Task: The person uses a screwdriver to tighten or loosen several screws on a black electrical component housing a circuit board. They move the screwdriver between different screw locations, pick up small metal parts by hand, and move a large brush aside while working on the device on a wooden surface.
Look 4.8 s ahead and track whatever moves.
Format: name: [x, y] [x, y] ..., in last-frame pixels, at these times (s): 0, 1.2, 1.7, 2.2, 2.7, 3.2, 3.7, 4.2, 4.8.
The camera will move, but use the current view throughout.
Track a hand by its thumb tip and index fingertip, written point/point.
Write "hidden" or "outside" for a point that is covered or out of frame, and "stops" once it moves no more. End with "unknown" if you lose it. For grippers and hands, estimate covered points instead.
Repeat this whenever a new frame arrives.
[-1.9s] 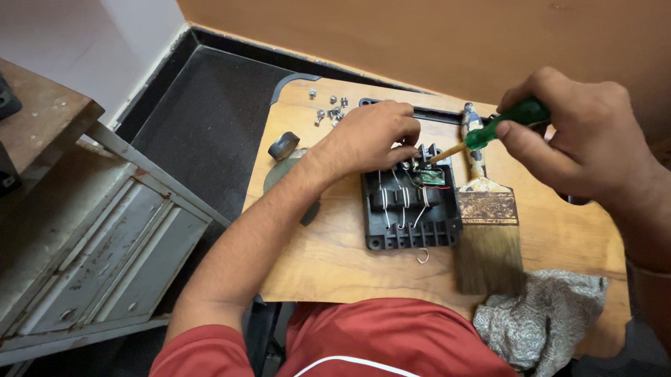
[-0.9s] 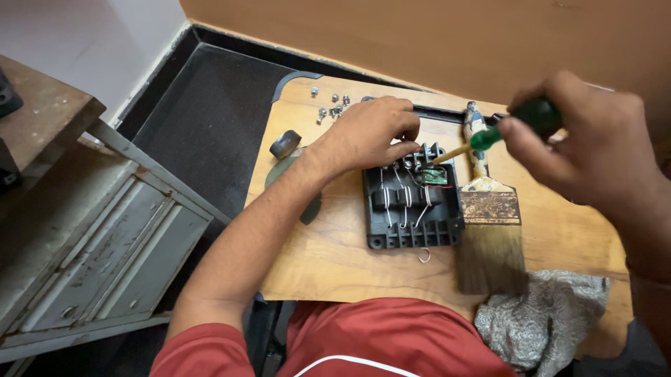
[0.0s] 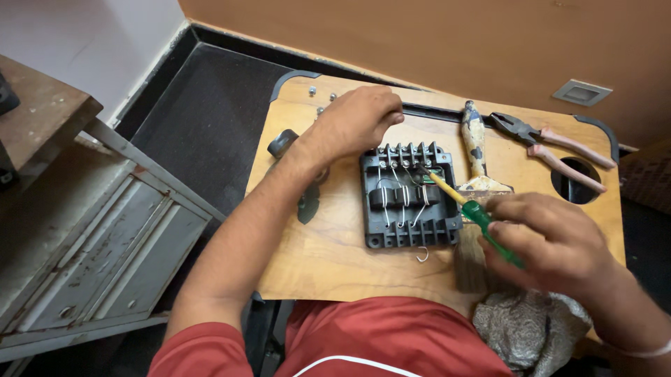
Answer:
green screwdriver handle: [495, 232] [517, 184] [510, 181] [533, 179] [533, 181] [517, 181] [544, 181] [546, 182] [601, 160]
yellow screwdriver shaft: [446, 187] [447, 167] [444, 166] [455, 164] [456, 167] [448, 168] [458, 166] [460, 167] [489, 145]
left hand: [401, 119]/[395, 116] [402, 160]/[409, 144] [398, 156]/[406, 144] [404, 158]/[407, 144] [405, 175]/[410, 142] [408, 173]/[413, 138] [409, 169]/[419, 146] [412, 170]/[416, 148] [413, 144]/[408, 135]
right hand: [484, 240]/[498, 226] [489, 186]/[526, 168] [482, 182]/[519, 163] [502, 179]/[542, 160] [503, 175]/[542, 154] [489, 177]/[526, 165] [520, 163]/[563, 162] [520, 166]/[565, 164] [579, 149]/[616, 145]

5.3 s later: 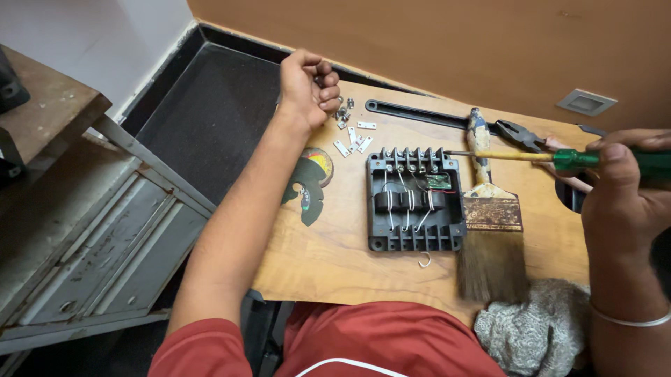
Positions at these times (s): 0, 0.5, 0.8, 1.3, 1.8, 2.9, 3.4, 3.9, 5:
green screwdriver handle: [614, 164] [607, 172] [606, 173] [586, 174] [584, 164] [532, 116] [521, 94] [484, 115] [495, 113]
yellow screwdriver shaft: [501, 155] [494, 161] [493, 163] [485, 167] [482, 167] [462, 149] stops
left hand: [316, 57]/[320, 70] [393, 113]/[386, 109] [388, 119]/[380, 109] [391, 117]/[385, 107] [421, 165]/[433, 145] [419, 153]/[433, 141] [417, 149]/[427, 144] [460, 149]/[464, 142] [467, 153]/[473, 138]
right hand: [607, 156]/[633, 153] [596, 161]/[621, 160] [591, 165]/[625, 161] [576, 159]/[615, 159] [574, 152]/[611, 150] [518, 100]/[544, 91] [562, 37]/[536, 88] [519, 102]/[495, 107] [519, 108]/[491, 93]

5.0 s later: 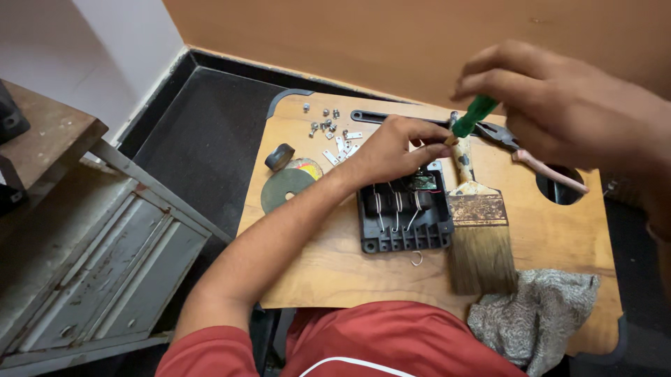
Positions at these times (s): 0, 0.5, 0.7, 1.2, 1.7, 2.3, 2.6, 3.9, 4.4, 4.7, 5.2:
green screwdriver handle: [476, 113] [486, 110] [486, 103] [478, 104] [476, 101] [487, 97] [486, 95] [501, 107] [605, 68] [597, 91] [531, 115]
yellow screwdriver shaft: [448, 145] [447, 148] [448, 144] [447, 142] [446, 139] [448, 140] [448, 138] [445, 149] [499, 109] [489, 136] [457, 150]
left hand: [455, 152]/[459, 138] [454, 157]/[455, 141] [453, 158]/[434, 144] [452, 156]/[451, 144] [454, 151]/[458, 126] [459, 155]/[455, 139] [462, 142]/[464, 127] [418, 173]/[419, 162] [426, 171]/[420, 159] [424, 167]/[417, 159] [415, 132]/[409, 135]
right hand: [498, 107]/[471, 94] [482, 124]/[461, 85] [497, 105]/[520, 79] [474, 84]/[489, 60] [488, 98]/[479, 68] [479, 111]/[489, 70] [499, 95]/[482, 69] [486, 121]/[490, 74] [578, 82]/[606, 34] [589, 94]/[620, 54] [529, 117]/[557, 80]

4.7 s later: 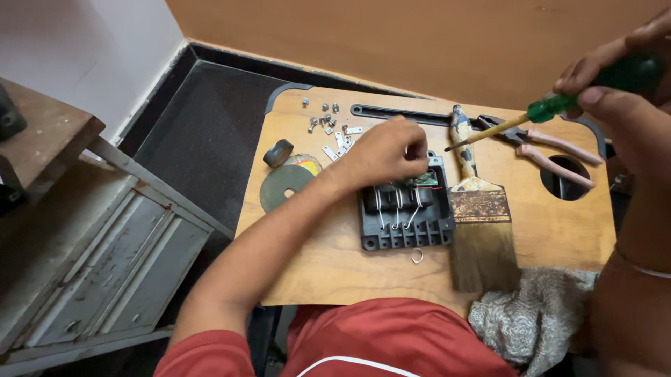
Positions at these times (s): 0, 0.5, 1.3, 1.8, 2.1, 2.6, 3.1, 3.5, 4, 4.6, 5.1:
green screwdriver handle: [598, 86] [530, 112] [525, 112] [509, 103] [512, 101] [481, 138] [510, 97] [543, 91] [634, 32] [454, 146] [457, 137]
yellow screwdriver shaft: [488, 133] [455, 148] [452, 149] [447, 146] [448, 145] [435, 156] [450, 144] [468, 141] [406, 61] [349, 92] [351, 92]
left hand: [422, 165]/[414, 157] [413, 130]/[406, 133] [408, 128]/[406, 132] [406, 127]/[403, 132] [405, 127]/[401, 132] [410, 132]/[406, 135] [401, 119]/[402, 131] [498, 149]/[482, 134] [401, 64]/[397, 99] [310, 67]/[344, 84] [332, 81]/[360, 90]
right hand: [590, 89]/[622, 47] [528, 114]/[556, 76] [520, 115]/[546, 78] [489, 101]/[516, 72] [493, 99]/[523, 68] [460, 150]/[483, 118] [494, 96]/[526, 70] [556, 86]/[560, 70] [601, 36]/[591, 44] [472, 140]/[490, 126] [474, 135]/[490, 125]

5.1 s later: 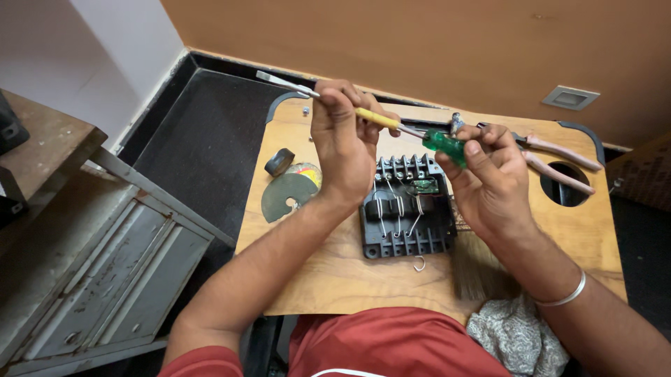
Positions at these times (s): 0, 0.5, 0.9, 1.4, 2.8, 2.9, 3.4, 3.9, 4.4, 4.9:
green screwdriver handle: [454, 148] [436, 157] [436, 161] [595, 109] [538, 123] [534, 128] [538, 107] [585, 141] [597, 186] [594, 232]
yellow screwdriver shaft: [346, 106] [354, 118] [361, 124] [497, 150] [455, 161] [453, 162] [460, 160] [487, 167] [494, 184] [488, 196]
left hand: [327, 96]/[355, 103] [355, 100]/[369, 134] [371, 107]/[382, 145] [383, 111]/[357, 145] [400, 135]/[372, 152] [403, 136]/[376, 150] [413, 177]/[421, 168] [421, 177]/[427, 165] [422, 174]/[430, 163] [422, 180]/[427, 165]
right hand: [471, 146]/[486, 135] [437, 168]/[441, 147] [440, 162]/[439, 149] [600, 101]/[592, 108] [507, 124]/[520, 120] [502, 130]/[517, 122] [511, 94]/[514, 110] [582, 132]/[572, 149] [585, 182]/[584, 187] [568, 226]/[579, 229]

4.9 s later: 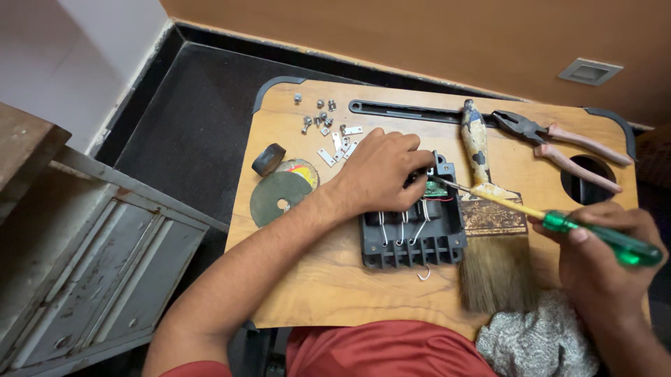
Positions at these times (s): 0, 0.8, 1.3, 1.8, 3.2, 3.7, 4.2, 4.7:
green screwdriver handle: [603, 239] [572, 254] [560, 282] [551, 283] [607, 253] [595, 254] [596, 255] [611, 253]
yellow screwdriver shaft: [490, 197] [476, 203] [471, 212] [472, 215] [491, 205] [483, 207] [483, 206] [490, 205]
left hand: [419, 182]/[424, 165] [421, 183]/[418, 167] [422, 184]/[422, 169] [429, 181]/[424, 168] [288, 59]/[293, 83] [344, 70]/[344, 79] [342, 57]/[351, 82] [341, 38]/[348, 66]
right hand: [575, 231]/[587, 234] [546, 254]/[558, 246] [534, 278]/[538, 266] [528, 282]/[534, 276] [565, 250]/[580, 246] [558, 246]/[569, 240] [559, 247]/[569, 238] [574, 246]/[585, 243]

